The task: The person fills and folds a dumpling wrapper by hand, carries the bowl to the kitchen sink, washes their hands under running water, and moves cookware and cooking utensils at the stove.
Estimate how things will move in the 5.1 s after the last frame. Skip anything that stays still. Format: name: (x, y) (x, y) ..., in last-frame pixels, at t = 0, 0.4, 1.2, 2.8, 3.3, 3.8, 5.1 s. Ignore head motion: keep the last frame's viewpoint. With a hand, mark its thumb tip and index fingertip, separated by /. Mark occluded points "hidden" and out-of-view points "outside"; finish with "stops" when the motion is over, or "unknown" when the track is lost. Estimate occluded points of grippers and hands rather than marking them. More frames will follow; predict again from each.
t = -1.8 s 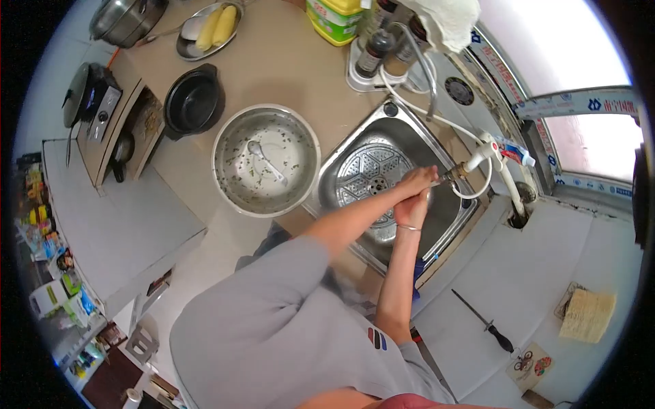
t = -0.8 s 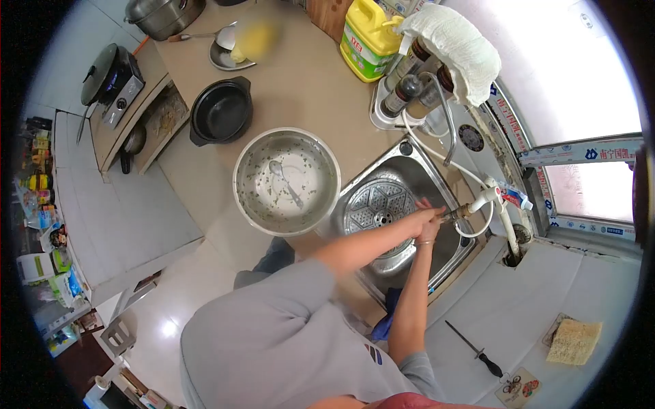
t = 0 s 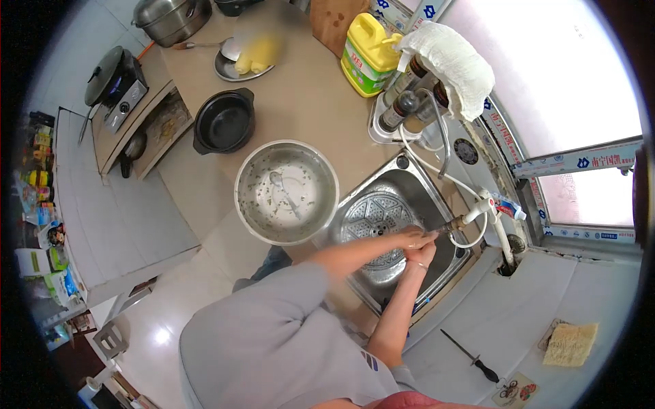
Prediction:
left hand: (435, 237)/(430, 236) (434, 221)/(433, 225) (438, 228)/(437, 226) (412, 273)/(409, 256) (367, 286)/(366, 274) (142, 211)/(141, 206) (102, 177)/(105, 178)
right hand: (427, 233)/(425, 223) (429, 228)/(424, 221) (415, 229)/(418, 225) (410, 262)/(407, 256) (387, 288)/(392, 282) (220, 182)/(228, 169) (89, 76)/(90, 73)

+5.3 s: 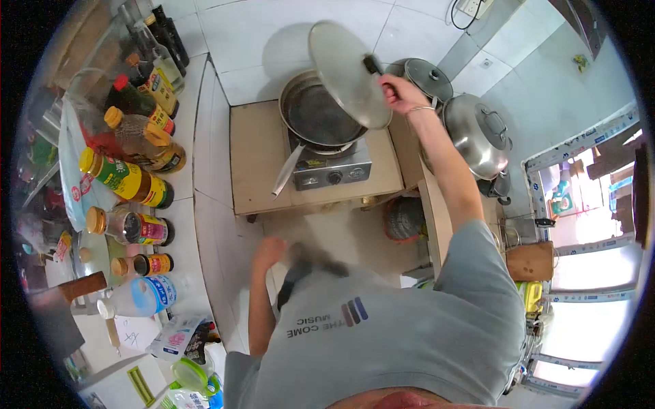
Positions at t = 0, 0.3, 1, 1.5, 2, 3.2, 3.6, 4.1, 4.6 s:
glass lid with black handle: (350, 75) (476, 88) (566, 216) (541, 223) (533, 229) stops
metal spatula with wooden handle: (466, 217) (466, 217) (466, 217) (466, 217) (466, 217) (462, 221) (485, 273) (514, 386) (530, 369)
left hand: (286, 241)/(281, 241) (309, 226)/(305, 224) (367, 234)/(361, 229) (350, 244)/(345, 240) (358, 238)/(353, 235) (294, 236)/(293, 237) (341, 232)/(338, 230) (406, 297)/(402, 295) (445, 359)/(440, 357)
right hand: (380, 80)/(388, 84) (511, 108)/(510, 114) (547, 230)/(547, 236) (523, 231)/(525, 236) (514, 236)/(517, 245) (455, 207)/(449, 210) (478, 278)/(471, 276) (499, 379)/(496, 383) (518, 373)/(514, 377)

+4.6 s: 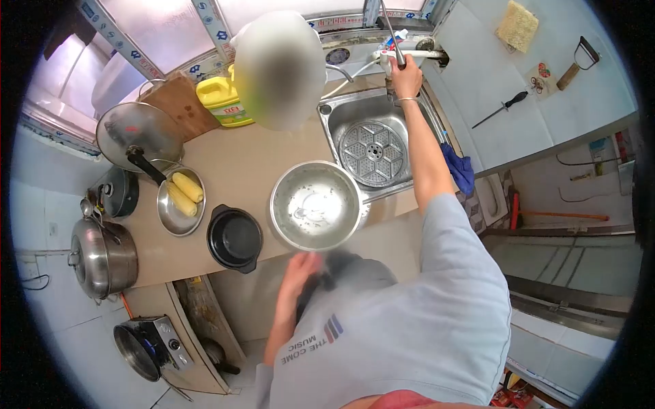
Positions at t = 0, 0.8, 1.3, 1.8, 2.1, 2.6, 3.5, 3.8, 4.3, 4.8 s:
large stainless steel bowl: (316, 206) (313, 201) (314, 210) (294, 232) (291, 227) (258, 243) (168, 338) (162, 346) (151, 357) (143, 361)
small metal spoon: (311, 211) (310, 206) (307, 212) (294, 234) (287, 227) (253, 245) (180, 340) (176, 348) (164, 360) (157, 364)
metal spatula with wooden handle: (390, 28) (420, 129) (407, 145) (415, 136) (393, 115) (388, 102) (284, 176) (108, 244) (124, 345) (134, 350)
left hand: (313, 255)/(317, 252) (306, 241)/(304, 233) (304, 256)/(301, 247) (291, 281)/(288, 271) (286, 281)/(282, 270) (267, 303)/(260, 291) (190, 372)/(182, 365) (186, 378)/(181, 370) (169, 379)/(169, 375) (160, 381)/(161, 377)
right hand: (391, 59)/(401, 63) (427, 169)/(430, 178) (420, 163)/(428, 166) (434, 142)/(444, 154) (413, 103)/(420, 75) (396, 75)/(388, 57) (337, 214)/(327, 183) (165, 303)/(140, 272) (116, 336)/(113, 339) (118, 341)/(121, 339)

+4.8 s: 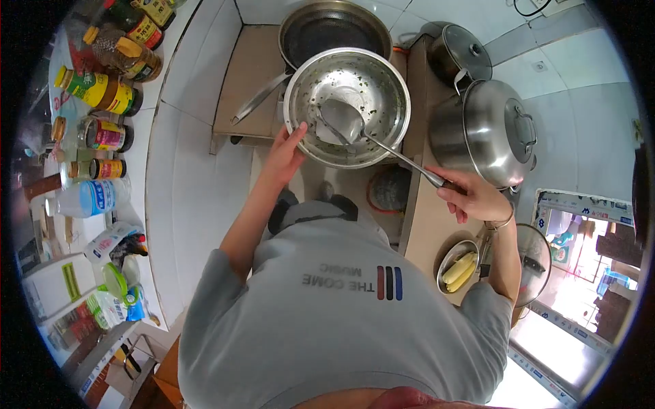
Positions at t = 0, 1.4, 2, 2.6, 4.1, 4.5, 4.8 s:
large stainless steel bowl: (347, 107) (355, 106) (335, 88) (370, 136) (319, 92) (322, 83) (334, 82)
small metal spoon: (330, 126) (349, 91) (350, 74) (418, 178) (297, 94) (301, 92) (307, 98)
metal spatula with wooden handle: (392, 152) (391, 154) (387, 153) (407, 245) (348, 137) (347, 141) (348, 145)
left hand: (302, 125)/(305, 119) (312, 110)/(315, 108) (289, 83)/(300, 88) (334, 109)/(340, 113) (293, 120)/(281, 108) (302, 115)/(288, 98) (313, 113)/(299, 96)
right hand: (442, 192)/(430, 172) (418, 198)/(408, 184) (408, 202)/(396, 184) (385, 304)/(390, 283) (387, 186)/(378, 170) (376, 199)/(373, 175) (372, 209)/(373, 178)

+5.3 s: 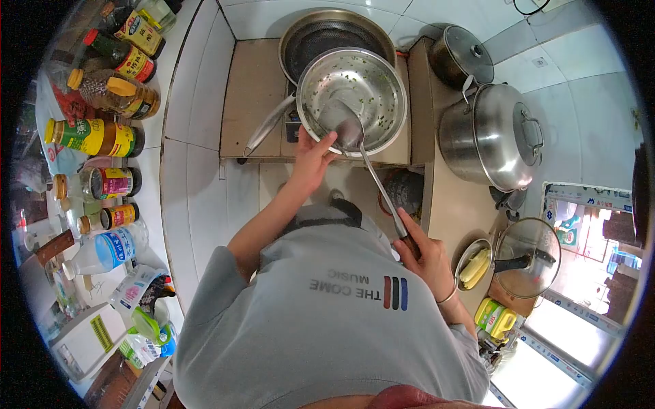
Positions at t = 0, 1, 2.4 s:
large stainless steel bowl: (352, 101) (351, 125) (317, 150)
metal spatula with wooden handle: (376, 178) (398, 148) (362, 85)
left hand: (334, 136)/(318, 119) (319, 162)/(308, 138) (282, 185)/(282, 171)
right hand: (401, 246)/(404, 210) (424, 219)/(429, 193) (375, 105)/(374, 113)

